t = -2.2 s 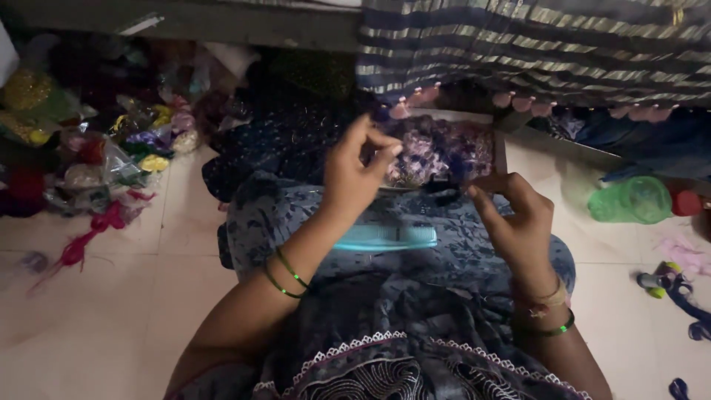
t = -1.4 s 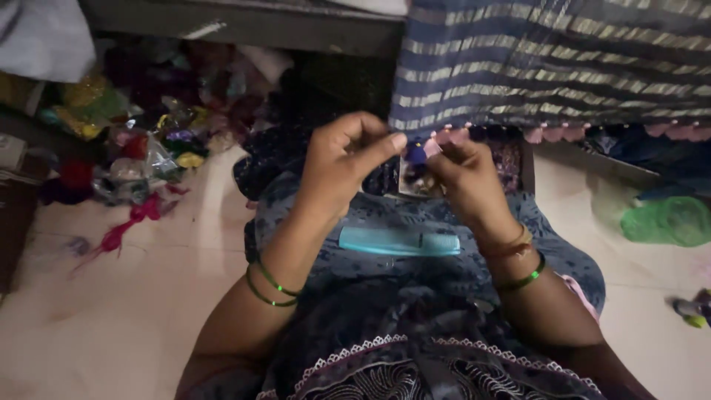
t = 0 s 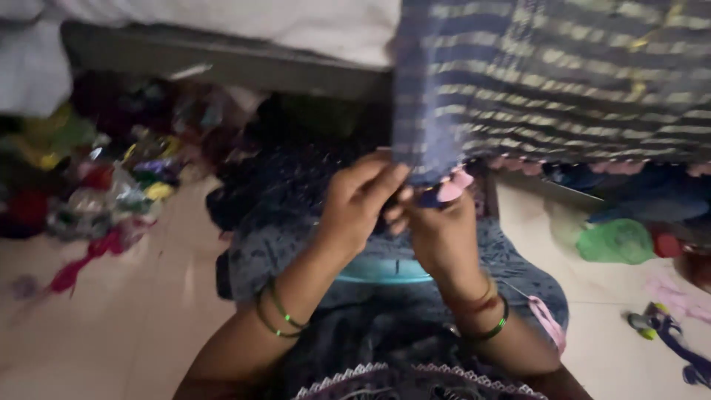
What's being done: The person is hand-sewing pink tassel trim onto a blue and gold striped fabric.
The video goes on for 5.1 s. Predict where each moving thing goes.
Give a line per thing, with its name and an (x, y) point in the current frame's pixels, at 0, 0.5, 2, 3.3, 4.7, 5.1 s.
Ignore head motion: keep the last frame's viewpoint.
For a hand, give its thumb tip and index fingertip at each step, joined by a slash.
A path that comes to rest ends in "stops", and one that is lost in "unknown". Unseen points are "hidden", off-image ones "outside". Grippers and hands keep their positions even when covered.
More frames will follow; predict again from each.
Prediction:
blue and gold striped fabric with tassels: (550, 83) (578, 83) (539, 91) (570, 91) (532, 93) (534, 92)
needle with navy thread: hidden (420, 170) (454, 150) hidden (396, 193) (399, 204)
left hand: (402, 170)/(411, 179) (405, 169)/(399, 177) (399, 157)/(412, 168) (367, 183)/(371, 181) (396, 154)/(392, 168) (382, 179)/(389, 170)
right hand: (403, 194)/(408, 181) (423, 179)/(430, 173) (474, 144)/(483, 141) (381, 174)/(377, 177) (407, 210)/(389, 215) (412, 224)/(396, 232)

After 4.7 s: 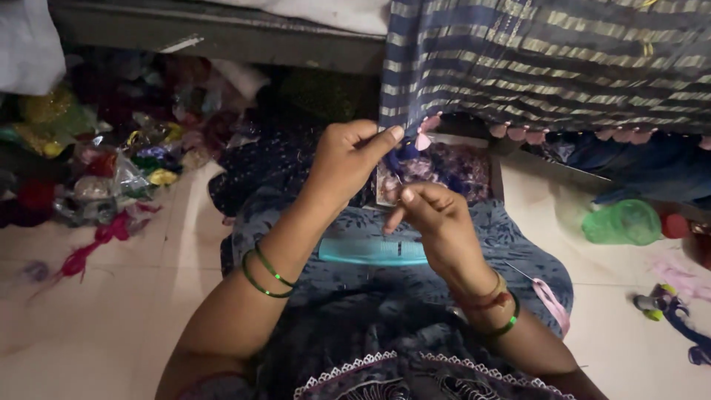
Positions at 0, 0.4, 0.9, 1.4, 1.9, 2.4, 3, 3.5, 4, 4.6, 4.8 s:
blue and gold striped fabric with tassels: (544, 67) (547, 64) (547, 71) (571, 66) (600, 66) (583, 66) (581, 65) (580, 64) (583, 63) (587, 65) (589, 66)
needle with navy thread: (397, 176) (400, 187) (393, 166) (380, 191) hidden hidden hidden hidden hidden hidden hidden
piece of gold thread: (648, 49) (648, 49) (648, 49) (648, 49) (648, 49) (648, 49) (648, 49) (639, 73) (620, 50) (623, 56) (632, 63)
left hand: (397, 133)/(393, 148) (382, 160)/(389, 150) (387, 157)/(396, 159) (382, 161)/(384, 154) (389, 160)/(380, 148) (389, 157)/(389, 166) (375, 149)/(367, 147) (376, 149)/(370, 145) (377, 146)/(370, 143) stops
right hand: (408, 193)/(390, 198) (413, 207)/(397, 216) (402, 164)/(399, 150) (384, 168)/(379, 151) (394, 151)/(385, 150) (392, 164)/(378, 182) (597, 104)/(615, 88) (604, 127)/(600, 120) (624, 128)/(622, 129) (637, 79)/(634, 72) (661, 80)/(658, 79)

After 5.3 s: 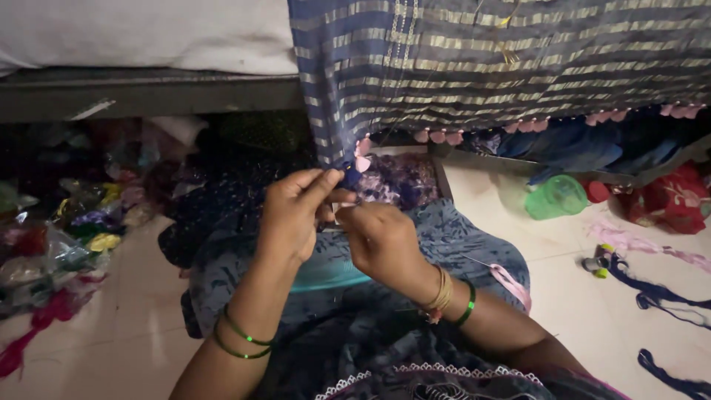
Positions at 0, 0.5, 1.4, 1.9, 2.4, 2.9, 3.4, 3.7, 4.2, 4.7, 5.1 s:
blue and gold striped fabric with tassels: (489, 64) (484, 70) (443, 70) (443, 68) (452, 61) (444, 49) (438, 64) (435, 71) (497, 68) (487, 68) (498, 72)
needle with navy thread: (334, 213) (339, 205) (345, 192) hidden hidden hidden hidden hidden hidden hidden hidden
piece of gold thread: hidden hidden (319, 201) (335, 189) (344, 162) hidden hidden hidden hidden hidden hidden
left hand: (332, 174)/(341, 177) (302, 172)/(308, 168) (337, 164)/(349, 169) (335, 158)/(343, 166) (336, 182)/(341, 178) (317, 169)/(320, 157) (323, 166)/(327, 160) (317, 168)/(320, 164) (297, 170)/(296, 171) (312, 169)/(310, 164) (296, 170)/(289, 164)
right hand: (354, 221)/(343, 213) (612, 196)/(619, 194) (357, 226)/(358, 184) (337, 215)/(346, 182) (364, 152)/(350, 145) (298, 141)/(285, 138) (314, 160)/(309, 143) (343, 173)/(335, 163) (290, 148)/(286, 141) (348, 168)/(339, 157) (292, 141)/(290, 139)

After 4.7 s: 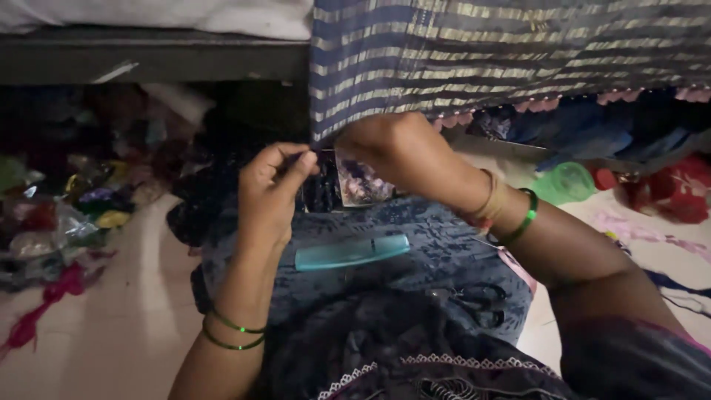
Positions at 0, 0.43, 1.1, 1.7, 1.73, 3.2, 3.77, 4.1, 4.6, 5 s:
blue and gold striped fabric with tassels: (500, 53) (513, 57) (501, 67) (466, 63) (466, 64) (476, 59) (458, 65) (466, 66) (455, 66) (496, 53)
left hand: (313, 157)/(311, 151) (297, 156)/(290, 150) (312, 159)/(305, 154) (331, 159)/(321, 163) (328, 160)/(319, 162) (308, 158)/(303, 159) (321, 159)/(319, 158) (320, 170)/(321, 164) (337, 176)/(322, 169) (296, 166)/(305, 152)
right hand: (351, 156)/(342, 144) (293, 126)/(291, 124) (326, 148)/(323, 154) (332, 148)/(332, 154) (332, 148)/(332, 153) (321, 166)/(304, 147) (353, 144)/(353, 136) (344, 130)/(345, 127) (331, 160)/(329, 161) (340, 159)/(342, 151)

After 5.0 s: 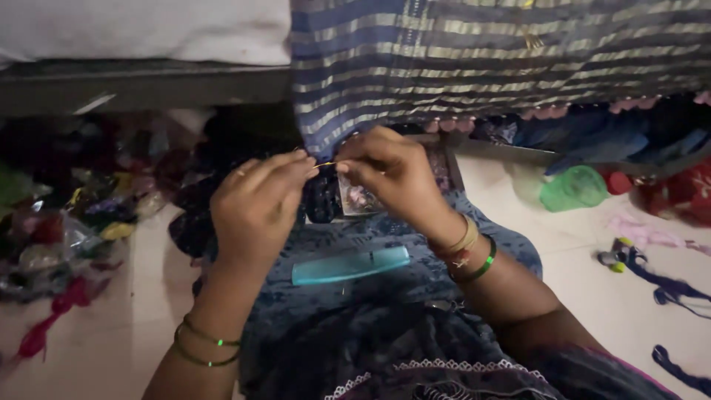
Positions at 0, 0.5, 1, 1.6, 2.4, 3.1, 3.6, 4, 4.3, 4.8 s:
blue and gold striped fabric with tassels: (494, 60) (497, 61) (499, 62) (467, 70) (462, 75) (459, 76) (440, 91) (424, 93) (423, 80) (411, 71)
large black-handled scissors: (449, 304) (449, 304) (449, 304) (449, 304) (449, 304) (449, 304) (449, 304) (452, 299) (490, 299) (395, 224)
piece of gold thread: (324, 164) (324, 167) (323, 157) (321, 144) (345, 168) (331, 170) (315, 152) (302, 139) (293, 129) (294, 142)
left hand: (298, 175)/(306, 161) (307, 168)/(300, 168) (336, 164)/(339, 156) (319, 162)/(320, 160) (336, 172)/(329, 167) (302, 161)/(296, 163) (324, 185)/(321, 183) (280, 132)/(283, 131) (272, 138)/(266, 149) (279, 153)/(276, 160)
right hand: (343, 167)/(344, 159) (362, 172)/(337, 165) (363, 173)/(356, 165) (333, 164)/(318, 154) (377, 160)/(387, 149) (352, 159)/(363, 160) (368, 230)/(360, 221) (492, 340)/(473, 311) (526, 335)/(515, 311) (436, 282)/(434, 271)

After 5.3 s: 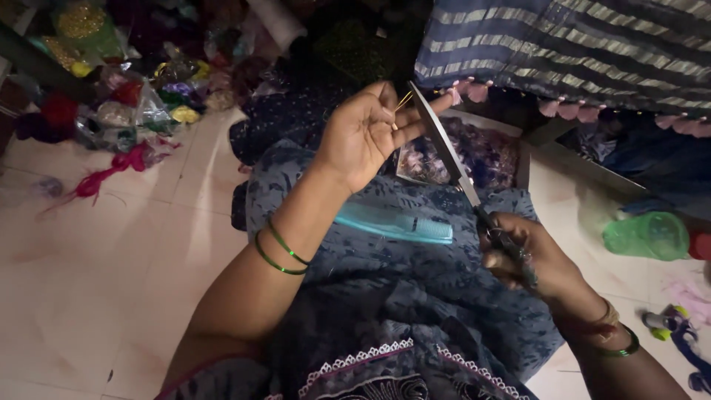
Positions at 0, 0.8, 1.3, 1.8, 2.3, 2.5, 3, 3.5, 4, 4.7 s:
blue and gold striped fabric with tassels: (567, 56) (577, 50) (577, 52) (579, 56) stops
large black-handled scissors: (468, 187) (525, 167) (534, 138) (527, 135) (535, 138) (525, 138) (522, 164) (463, 264) (473, 260) (473, 260)
needle with navy thread: hidden (411, 107) (404, 100) (407, 112) (408, 129) (412, 131) (393, 135) (416, 188) (434, 229) (444, 230)
left hand: (386, 107)/(377, 115) (404, 123)/(407, 117) (395, 115)/(392, 110) (397, 129)/(394, 123) (401, 138)/(395, 137) (408, 143)/(399, 145) (379, 144)/(378, 142) (397, 220)/(410, 208) (426, 242)/(427, 207) (442, 243)/(448, 205)
right hand: (484, 263)/(487, 250) (547, 230)/(589, 200) (586, 216)/(618, 194) (590, 194)/(619, 167) (589, 186)/(614, 168) (613, 185)/(614, 165) (591, 209)/(600, 189) (489, 321)/(484, 291) (498, 207)/(502, 196) (458, 233)/(457, 230)

